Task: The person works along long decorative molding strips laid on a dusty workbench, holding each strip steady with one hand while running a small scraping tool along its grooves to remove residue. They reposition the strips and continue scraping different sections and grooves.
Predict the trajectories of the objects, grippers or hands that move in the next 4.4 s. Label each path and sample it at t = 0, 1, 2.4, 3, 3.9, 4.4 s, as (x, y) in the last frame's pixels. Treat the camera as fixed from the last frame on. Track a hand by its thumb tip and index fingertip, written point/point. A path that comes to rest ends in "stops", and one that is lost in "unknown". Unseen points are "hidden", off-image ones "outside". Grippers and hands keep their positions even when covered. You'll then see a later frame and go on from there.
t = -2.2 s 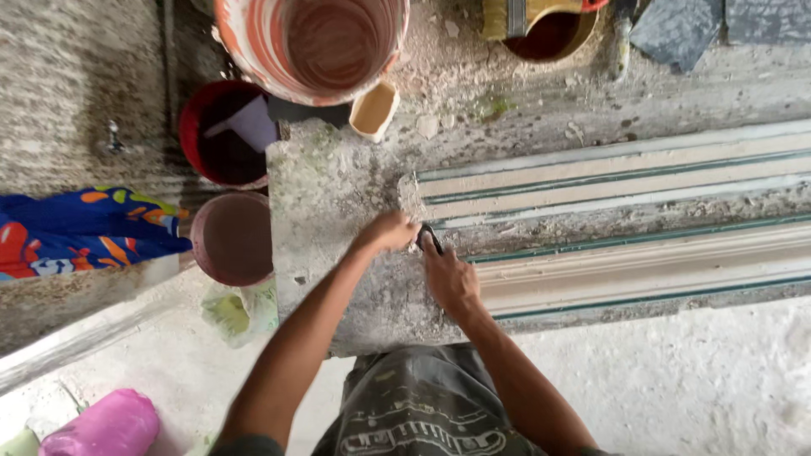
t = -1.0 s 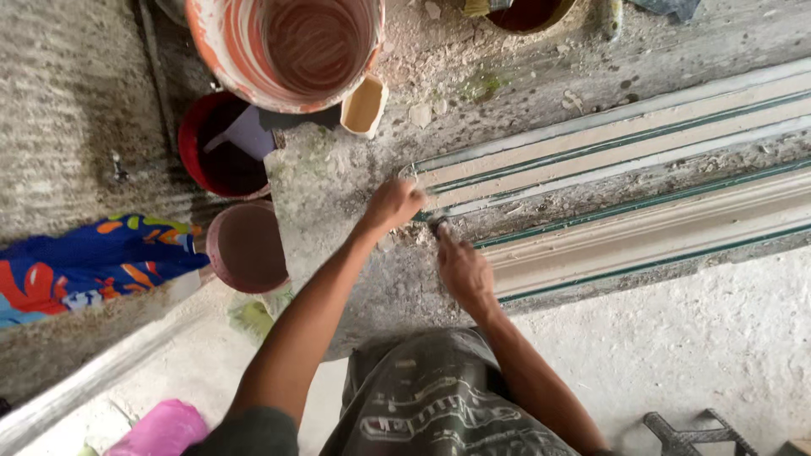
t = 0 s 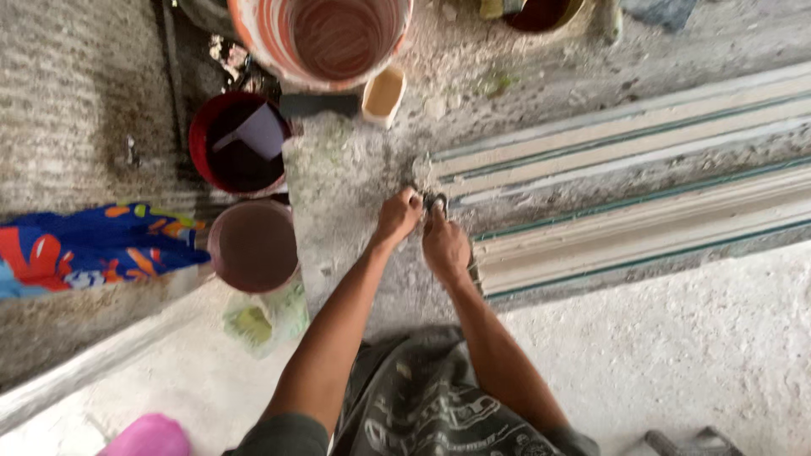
left hand: (423, 190)/(416, 194) (417, 201)/(411, 202) (443, 243)/(441, 243) (440, 243)/(440, 248) (417, 205)/(406, 214) (450, 175)/(440, 179)

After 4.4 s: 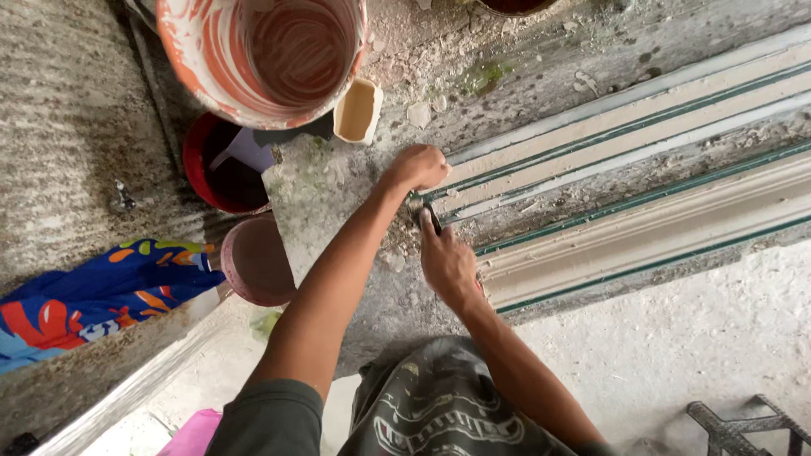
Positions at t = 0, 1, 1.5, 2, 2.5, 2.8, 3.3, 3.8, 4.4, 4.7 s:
small scraper with black and red handle: (433, 222) (443, 194) (446, 193) (444, 185) (443, 181) (467, 144) (457, 150) (471, 146) (504, 165) (539, 224)
left hand: (447, 168)/(437, 173) (411, 198)/(406, 210) (421, 190)/(414, 185) (421, 188)/(410, 165) (415, 185)/(416, 164) (421, 188)/(427, 182) (443, 201)/(440, 200) (446, 211)/(443, 203) (405, 192)/(399, 196) (440, 213)/(425, 212)
right hand: (422, 231)/(422, 205) (438, 206)/(438, 202) (435, 201)/(437, 183) (427, 197)/(436, 180) (432, 191)/(435, 178) (464, 161)/(463, 144) (454, 163)/(447, 160) (453, 165)/(461, 164) (501, 180)/(493, 158) (530, 222)/(552, 209)

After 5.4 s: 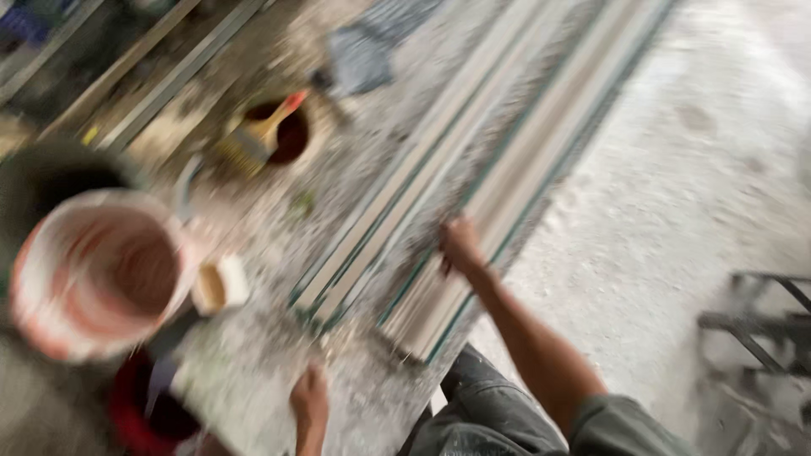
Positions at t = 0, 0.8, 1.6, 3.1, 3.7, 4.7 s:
small scraper with black and red handle: (451, 247) (518, 241) (666, 115) outside outside outside
left hand: (316, 359)/(317, 362) (486, 208)/(475, 209) (609, 47)/(593, 59) outside outside outside
right hand: (446, 215)/(458, 201) (527, 255)/(521, 246) (671, 116)/(663, 122) outside outside outside

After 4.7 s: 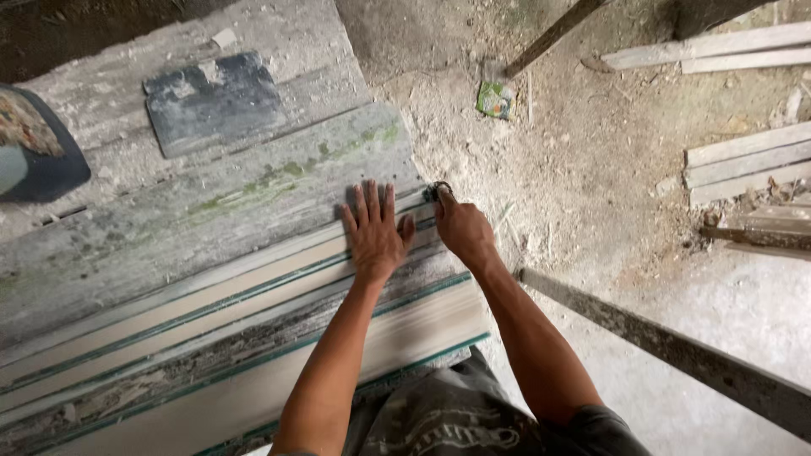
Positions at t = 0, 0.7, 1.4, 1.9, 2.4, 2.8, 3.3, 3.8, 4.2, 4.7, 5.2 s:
small scraper with black and red handle: (442, 194) (458, 215) (459, 256) (453, 223) (466, 261) (462, 246) (459, 272) (442, 252) (436, 246) (457, 221) (421, 199)
left hand: (411, 218)/(388, 185) (409, 218)/(389, 187) (407, 222)/(385, 190) (406, 221)/(383, 190) (399, 226)/(377, 195) (390, 230)/(367, 202) (388, 228)/(363, 201) (388, 226)/(366, 200) (386, 234)/(364, 201) (311, 308)/(268, 323) (313, 283)/(270, 300)
right hand: (444, 220)/(446, 207) (452, 241)/(455, 235) (453, 250)/(459, 238) (448, 243)/(452, 236) (466, 244)/(455, 245) (448, 220)/(435, 220) (459, 270)/(454, 255) (435, 274)/(439, 249) (435, 259)/(429, 246) (466, 236)/(434, 222) (438, 210)/(412, 197)

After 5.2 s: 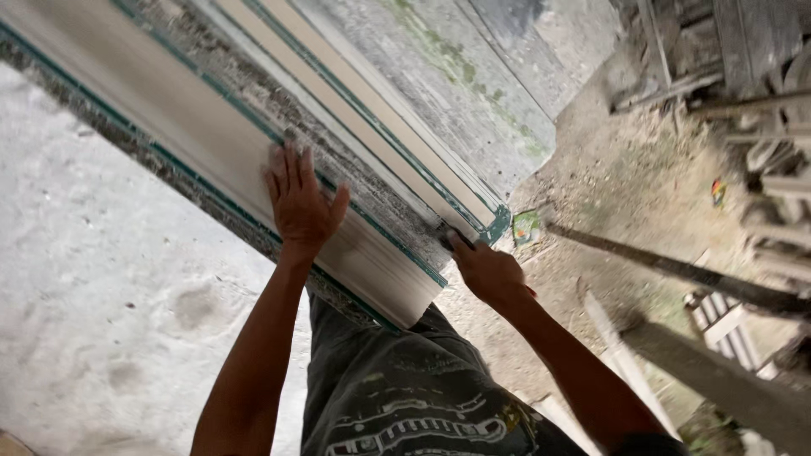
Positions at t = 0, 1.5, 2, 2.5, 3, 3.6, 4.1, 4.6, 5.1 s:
small scraper with black and red handle: (461, 242) (373, 135) (348, 106) (339, 95) (418, 175) (435, 185) (529, 218) (460, 149) (449, 146)
left hand: (344, 184)/(304, 148) (358, 173)/(328, 136) (360, 173)/(328, 135) (363, 176)/(335, 139) (363, 181)/(341, 148) (342, 171)/(322, 140) (411, 136)/(370, 94) (425, 169)/(372, 95) (429, 172)/(375, 95)
right hand: (460, 262)/(457, 233) (374, 147)/(375, 121) (349, 123)/(352, 105) (338, 109)/(338, 81) (421, 189)/(421, 158) (456, 210)/(457, 193) (529, 239)/(529, 217) (458, 162)/(461, 141) (450, 159)/(456, 142)

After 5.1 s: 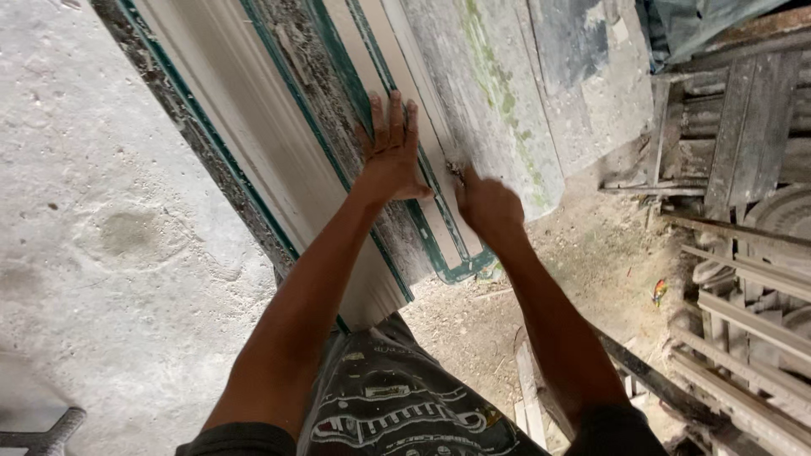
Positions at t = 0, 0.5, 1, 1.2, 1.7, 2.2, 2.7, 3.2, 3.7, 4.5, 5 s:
small scraper with black and red handle: (460, 175) (486, 208) (426, 58) outside (441, 63) outside (440, 11) (532, 295) (456, 233) (453, 209) (407, 94)
left hand: (433, 193)/(409, 100) (421, 115)/(368, 44) (429, 148)/(379, 57) (433, 147)/(379, 57) (438, 151)/(387, 65) (441, 150)/(389, 63) (434, 158)/(388, 75) (424, 146)/(373, 57) (353, 128)/(319, 76) (315, 87)/(253, 42) (319, 93)/(257, 46)
right hand: (457, 187)/(467, 173) (480, 213)/(487, 191) (424, 74)/(431, 61) outside (440, 75)/(447, 58) outside outside/(432, 12) (518, 299)/(521, 305) (455, 247)/(458, 221) (453, 222)/(458, 198) (405, 104)/(410, 80)

